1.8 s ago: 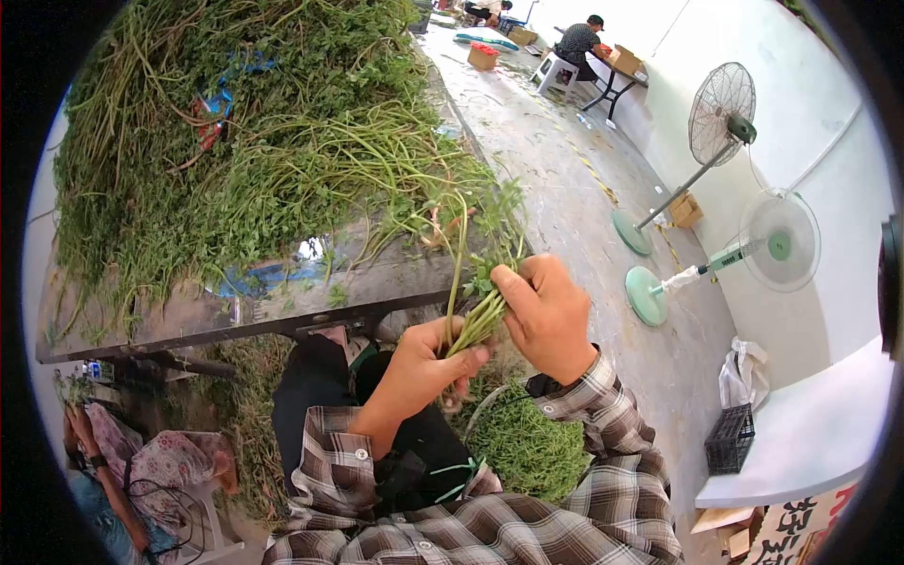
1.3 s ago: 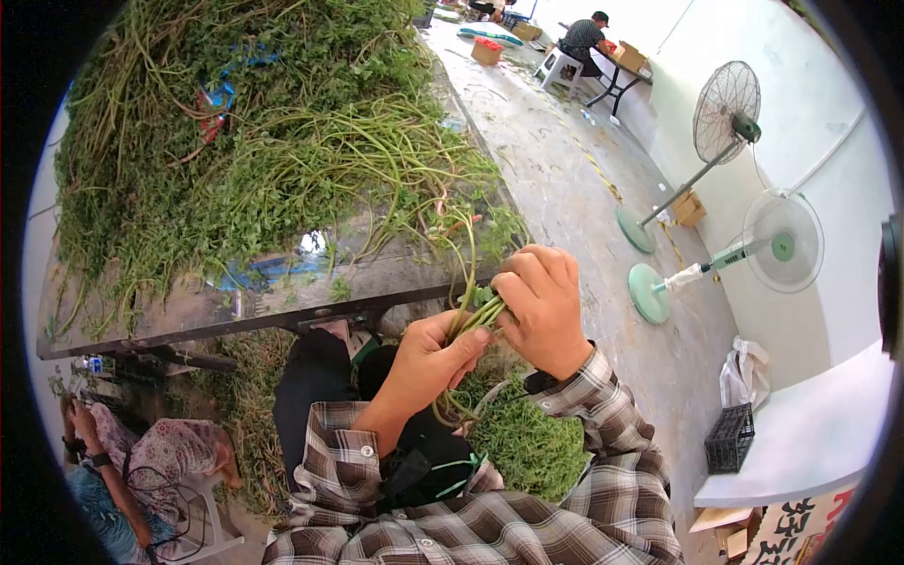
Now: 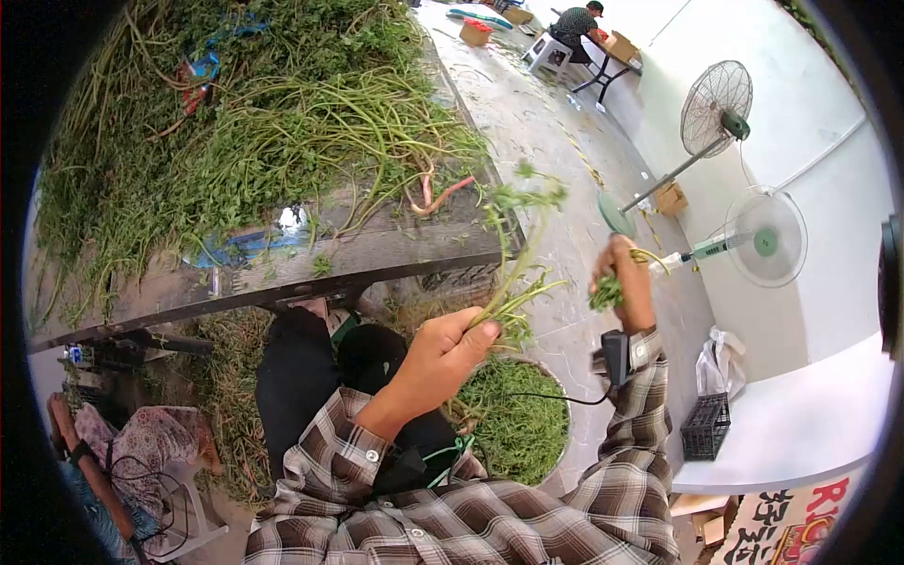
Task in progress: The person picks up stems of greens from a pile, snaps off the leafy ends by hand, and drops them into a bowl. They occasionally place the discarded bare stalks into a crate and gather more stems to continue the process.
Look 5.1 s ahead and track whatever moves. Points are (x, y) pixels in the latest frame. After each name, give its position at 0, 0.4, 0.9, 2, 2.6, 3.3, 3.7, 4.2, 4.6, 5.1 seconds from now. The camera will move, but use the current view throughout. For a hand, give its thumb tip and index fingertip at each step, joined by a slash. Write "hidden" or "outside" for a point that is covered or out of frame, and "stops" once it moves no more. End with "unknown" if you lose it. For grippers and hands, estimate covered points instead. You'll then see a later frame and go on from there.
bunch of green stems: (489, 314) (483, 311) (488, 313) (458, 307) (481, 324) (481, 326) (488, 335) (422, 329) (408, 323) (409, 312)
handful of leafy tips: (610, 287) (540, 305) (597, 300) (591, 350) (525, 295) (514, 328) (561, 333) hidden hidden hidden
left hand: (494, 326)/(489, 345) (490, 323)/(502, 338) (491, 331)/(489, 348) (480, 307)/(482, 314) (504, 333)/(496, 327) (496, 342)/(500, 339) (513, 355)/(516, 352) (426, 274)/(442, 279) (403, 267)/(418, 273) (393, 267)/(404, 279)
right hand: (615, 241)/(607, 258) (525, 324)/(503, 303) (595, 253)/(590, 267) (591, 326)/(590, 326) (519, 325)/(520, 318) (497, 342)/(483, 326) (553, 332)/(556, 334) (556, 381)/(557, 369) (479, 385)/(485, 335) (437, 353)/(436, 329)

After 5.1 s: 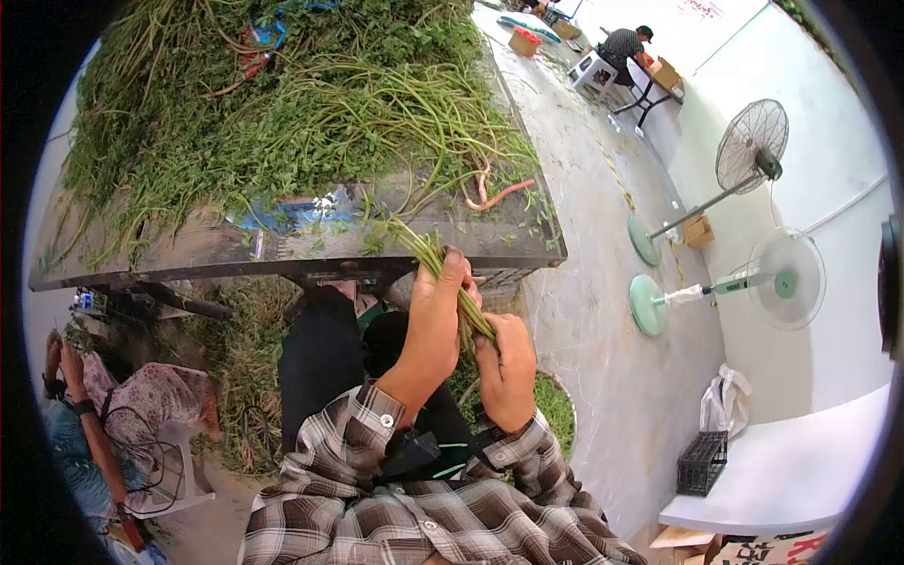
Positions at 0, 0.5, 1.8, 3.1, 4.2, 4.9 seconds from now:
bunch of green stems: (459, 299) (496, 280) (518, 311) (504, 316) (528, 343) (498, 361)
left hand: (452, 254)/(460, 267) (513, 295)/(503, 278) (520, 306)/(524, 323) (501, 288)/(503, 308) (550, 346)/(552, 357) (545, 373)/(538, 379)
right hand: (479, 343)/(482, 320) (512, 320)/(508, 311) (550, 315)/(533, 316) (551, 348)/(531, 362) (567, 355)/(550, 347) (545, 392)/(529, 386)

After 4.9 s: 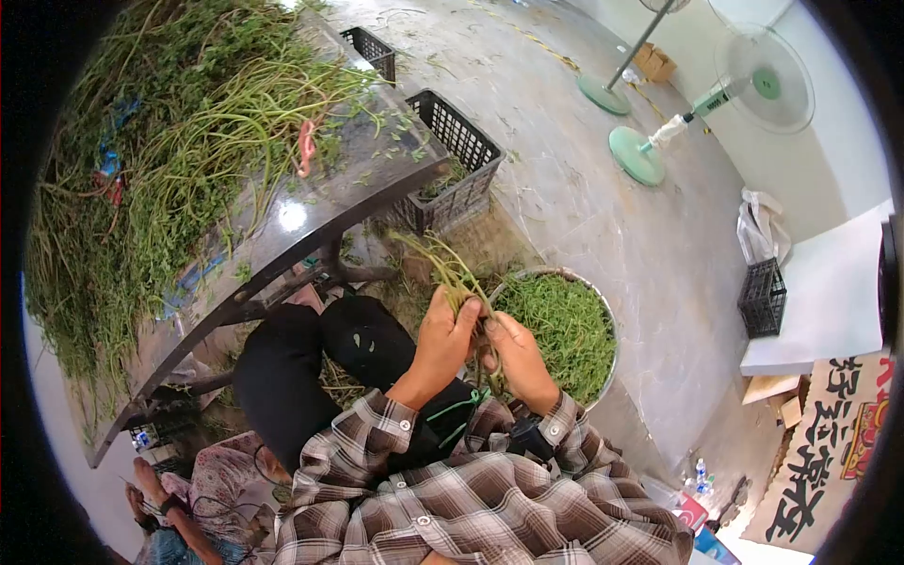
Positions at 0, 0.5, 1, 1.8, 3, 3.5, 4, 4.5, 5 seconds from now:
bunch of green stems: (466, 294) (454, 296) (574, 284) (471, 221) stops
black plastic crate: (445, 162) (445, 162) (445, 162) (430, 145) (468, 208) stops
left hand: (477, 302)/(477, 309) (469, 303)/(471, 314) (464, 266)/(458, 218) (385, 208)/(380, 145) (396, 201)/(360, 157) (355, 205)/(330, 164) (337, 203)/(314, 162) stops
right hand: (495, 320)/(476, 320) (464, 352)/(467, 336) (580, 296)/(576, 286) (469, 162)/(470, 147) (503, 262)/(504, 262) (452, 239)/(450, 236) (451, 236)/(449, 228) (442, 222)/(437, 216) (432, 238)/(432, 233)

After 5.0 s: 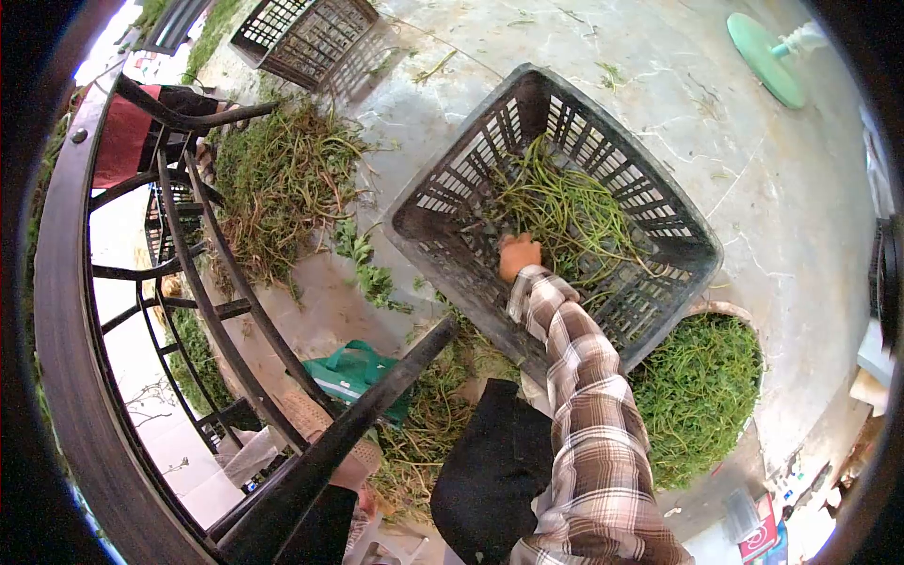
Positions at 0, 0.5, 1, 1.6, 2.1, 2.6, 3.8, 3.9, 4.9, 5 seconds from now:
small leafy sprig: hidden hidden hidden hidden hidden (564, 272) outside outside outside outside
left hand: outside/(198, 557) outside outside/(221, 558) (320, 564)/(232, 550) (325, 551)/(234, 535) outside unknown
right hand: (507, 263)/(506, 247) (552, 217)/(544, 208) (521, 269)/(524, 246) (556, 255)/(558, 253) (569, 291)/(561, 267) (556, 274)/(567, 260) outside outside outside outside

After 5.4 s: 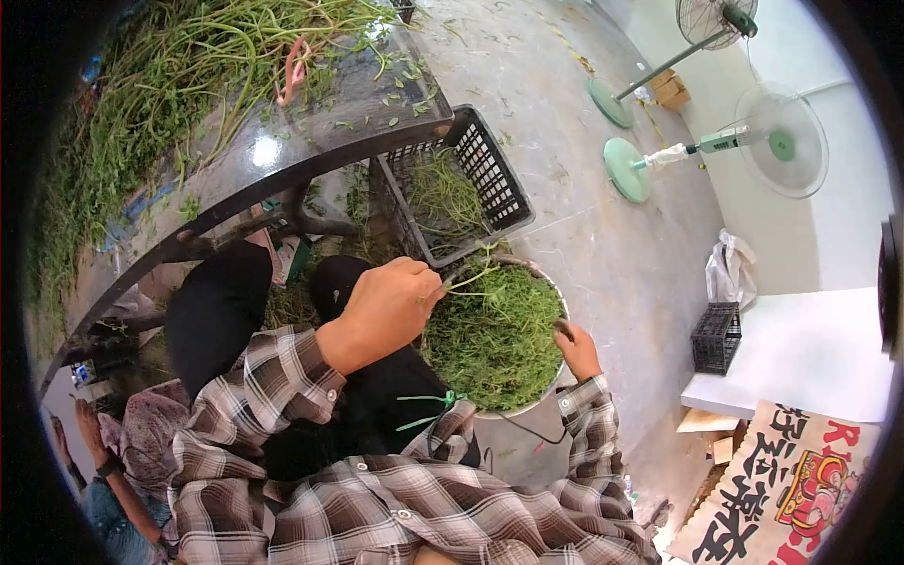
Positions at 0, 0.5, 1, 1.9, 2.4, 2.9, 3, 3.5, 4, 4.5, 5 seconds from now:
long branching green stem: hidden hidden hidden hidden hidden (461, 210) (460, 209) (478, 181) (517, 236) (444, 312) (438, 289)
left hand: (438, 295)/(429, 295) (438, 306)/(430, 306) (432, 309)/(422, 309) (378, 160)/(415, 93) (374, 157)/(376, 94) (323, 155)/(302, 122) (335, 151)/(323, 110) (386, 149)/(394, 83) (467, 280)/(455, 236) (469, 337)/(476, 346) (461, 323)/(468, 324)
right hand: (557, 334)/(557, 321) (469, 293)/(456, 287) (548, 290)/(542, 286) (488, 195)/(482, 196) (469, 213)/(482, 215) (460, 220)/(472, 218) (457, 221)/(461, 223) (499, 184)/(490, 189) (548, 251)/(529, 253) (500, 330)/(478, 334) (496, 308)/(478, 331)

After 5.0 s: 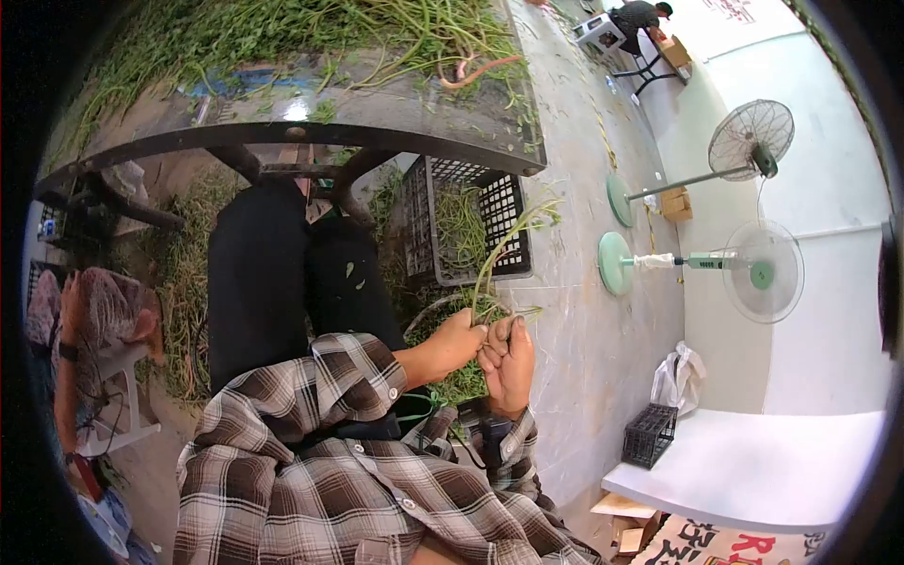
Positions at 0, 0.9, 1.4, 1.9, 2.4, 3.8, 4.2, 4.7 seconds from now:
long branching green stem: (480, 287) (466, 286) (458, 285) (476, 296) (480, 293) (489, 284) (465, 287) (460, 293)
left hand: (488, 321)/(492, 325) (467, 327)/(467, 333) (460, 326)/(458, 333) (455, 328)/(448, 330) (459, 326)/(450, 329) (436, 296)/(426, 263) (451, 293)/(456, 288) (454, 308)/(450, 313)
right hand: (523, 317)/(503, 331) (478, 299)/(475, 303) (506, 301)/(496, 299) (466, 313)/(456, 308) (483, 306)/(471, 309) (503, 297)/(495, 322) (478, 303)/(470, 326) (470, 308)/(462, 327)

